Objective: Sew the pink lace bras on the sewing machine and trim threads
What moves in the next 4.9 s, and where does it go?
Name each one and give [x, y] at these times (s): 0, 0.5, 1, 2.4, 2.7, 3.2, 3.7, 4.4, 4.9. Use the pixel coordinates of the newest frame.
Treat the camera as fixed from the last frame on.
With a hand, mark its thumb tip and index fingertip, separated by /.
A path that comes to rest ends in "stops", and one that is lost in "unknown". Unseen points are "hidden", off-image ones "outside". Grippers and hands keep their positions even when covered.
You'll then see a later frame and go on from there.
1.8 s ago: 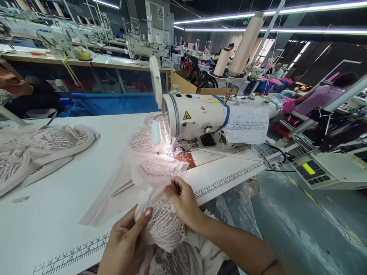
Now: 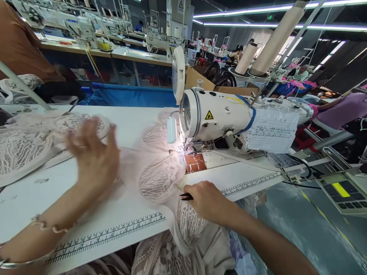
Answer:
pink lace bra: [167, 195] [195, 183] [195, 186] [194, 187] [194, 191] [194, 191] [194, 191] [195, 189] [191, 183]
black thread snips: [187, 196] [198, 158] [196, 160] [197, 161] [191, 167] [191, 166] [190, 166] [192, 166] [192, 164]
left hand: [139, 151]/[145, 148] [191, 180]/[193, 170] [188, 170]/[187, 162] [188, 174]/[187, 161] [188, 173]/[188, 167] [188, 173]/[187, 159] [189, 172]/[187, 157] [178, 176]/[186, 171] unknown
right hand: [189, 197]/[187, 201] [200, 160]/[199, 164] [189, 161]/[194, 164] [192, 161]/[195, 163] [192, 163]/[189, 162] [193, 163]/[186, 157] [194, 163]/[185, 156] [196, 165]/[185, 159] [196, 161]/[189, 163]

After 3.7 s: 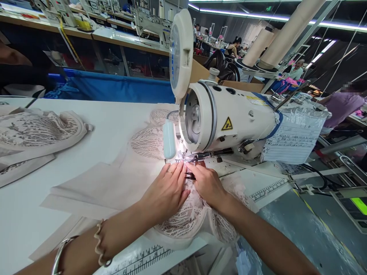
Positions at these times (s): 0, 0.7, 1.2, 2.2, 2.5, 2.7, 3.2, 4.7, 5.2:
pink lace bra: [197, 210] [197, 206] [192, 200] [191, 192] [191, 190] [191, 189] [189, 184] [186, 175] [183, 171]
pink lace bra: [148, 141] [148, 141] [148, 141] [148, 141] [148, 141] [148, 141] [148, 141] [148, 141] [114, 133]
black thread snips: [190, 176] [193, 177] [193, 175] [199, 181] [199, 178] [199, 178] [200, 177] [201, 173] [209, 185]
left hand: [190, 187]/[187, 167] [176, 189]/[186, 183] unknown
right hand: [195, 173]/[185, 164] [198, 176]/[185, 168] [198, 171]/[190, 174] [202, 179]/[187, 166] [203, 175]/[187, 165] [202, 174]/[187, 168] [201, 170]/[187, 169] [204, 168]/[189, 167] [209, 177]/[202, 178]

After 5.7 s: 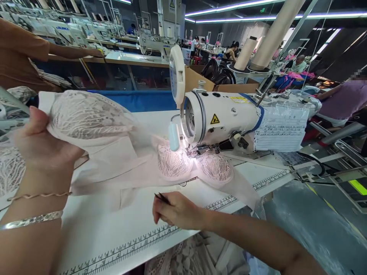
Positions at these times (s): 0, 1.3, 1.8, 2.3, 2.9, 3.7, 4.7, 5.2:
pink lace bra: [92, 126] [109, 246] outside outside hidden hidden hidden outside
black thread snips: [163, 199] [173, 184] outside outside [242, 261] outside hidden outside
right hand: [151, 195]/[158, 217] [155, 196]/[159, 207] [192, 270]/outside outside outside/[237, 273] outside unknown

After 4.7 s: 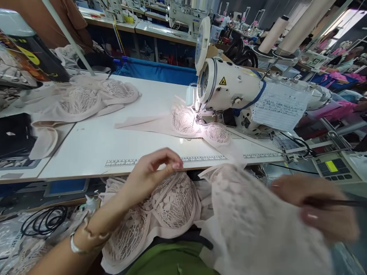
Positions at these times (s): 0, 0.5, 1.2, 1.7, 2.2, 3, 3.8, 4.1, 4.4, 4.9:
pink lace bra: [252, 222] [199, 198] [204, 192] [205, 186] [219, 190] [233, 189] [239, 189] [237, 190] stops
black thread snips: [327, 202] [213, 201] [238, 185] [235, 179] [239, 187] [251, 180] [247, 178] [249, 176] [242, 176] [231, 176]
left hand: [182, 164]/[183, 166] [193, 189]/[195, 190] [178, 179]/[180, 181] [179, 177]/[179, 179] [215, 200]/[218, 186] [215, 180]/[212, 190] [226, 188]/[225, 178] [230, 178]/[224, 184] [232, 178]/[228, 181] [230, 180]/[227, 185]
right hand: [284, 207]/[270, 212] [206, 191]/[199, 196] [224, 179]/[228, 185] [222, 174]/[222, 177] [222, 189]/[227, 192] [234, 178]/[236, 181] [227, 180]/[237, 172] [232, 171]/[234, 172] [245, 167]/[231, 177] [227, 176]/[229, 177]

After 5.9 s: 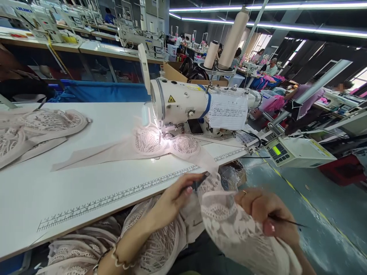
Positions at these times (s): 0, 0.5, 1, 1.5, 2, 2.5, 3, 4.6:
pink lace bra: [166, 145] [166, 145] [166, 145] [165, 147] [166, 145] [164, 145] [164, 146] [158, 147]
pink lace bra: [235, 225] hidden [150, 224] [156, 160] stops
black thread snips: [284, 221] [220, 180] [181, 202] [179, 138] [178, 147] [176, 148] [174, 148] hidden
right hand: [257, 228]/[259, 230] [201, 194]/[203, 192] [182, 203]/[178, 203] [179, 138]/[177, 137] [181, 142]/[168, 142] [181, 144]/[167, 143] [174, 146]/[171, 146] unknown

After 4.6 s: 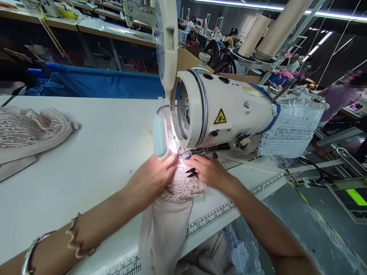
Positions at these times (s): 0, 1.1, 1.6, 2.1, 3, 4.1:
pink lace bra: [175, 176] [168, 178] [163, 178] [165, 177] [164, 174] [157, 165]
left hand: [168, 169]/[181, 165] [172, 172]/[178, 175] [172, 181]/[170, 185] unknown

